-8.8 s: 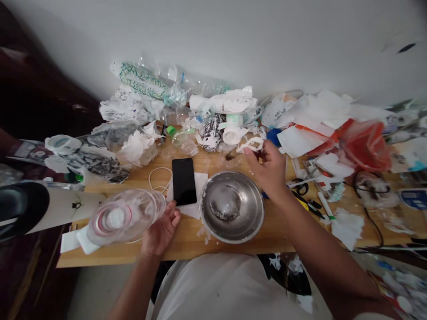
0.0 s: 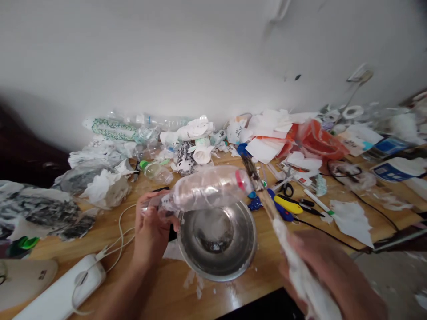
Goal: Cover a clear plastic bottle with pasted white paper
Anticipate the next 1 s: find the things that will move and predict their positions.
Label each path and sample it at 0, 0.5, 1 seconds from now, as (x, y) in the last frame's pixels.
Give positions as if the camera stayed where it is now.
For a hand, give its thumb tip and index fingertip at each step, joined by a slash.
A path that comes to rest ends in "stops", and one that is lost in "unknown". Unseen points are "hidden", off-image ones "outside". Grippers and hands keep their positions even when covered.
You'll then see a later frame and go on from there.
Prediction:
clear plastic bottle with pink ring: (200, 191) (195, 172) (201, 180)
paintbrush with white-wrapped handle: hidden (281, 218) (261, 216)
left hand: (155, 205)/(156, 195) (177, 208)/(168, 190) (183, 221)/(172, 196)

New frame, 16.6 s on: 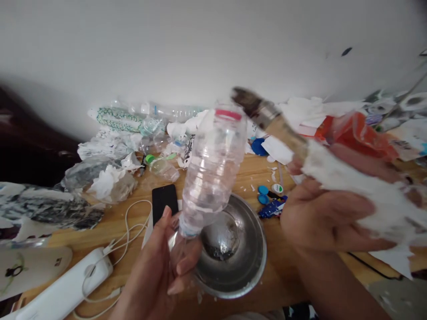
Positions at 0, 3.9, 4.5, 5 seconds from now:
clear plastic bottle with pink ring: (208, 178) (186, 166) (181, 169) (184, 174)
paintbrush with white-wrapped handle: hidden (295, 223) (263, 231) (263, 231)
left hand: (174, 207)/(194, 224) (168, 196)/(172, 201) (150, 196)/(139, 190) (157, 201)/(147, 196)

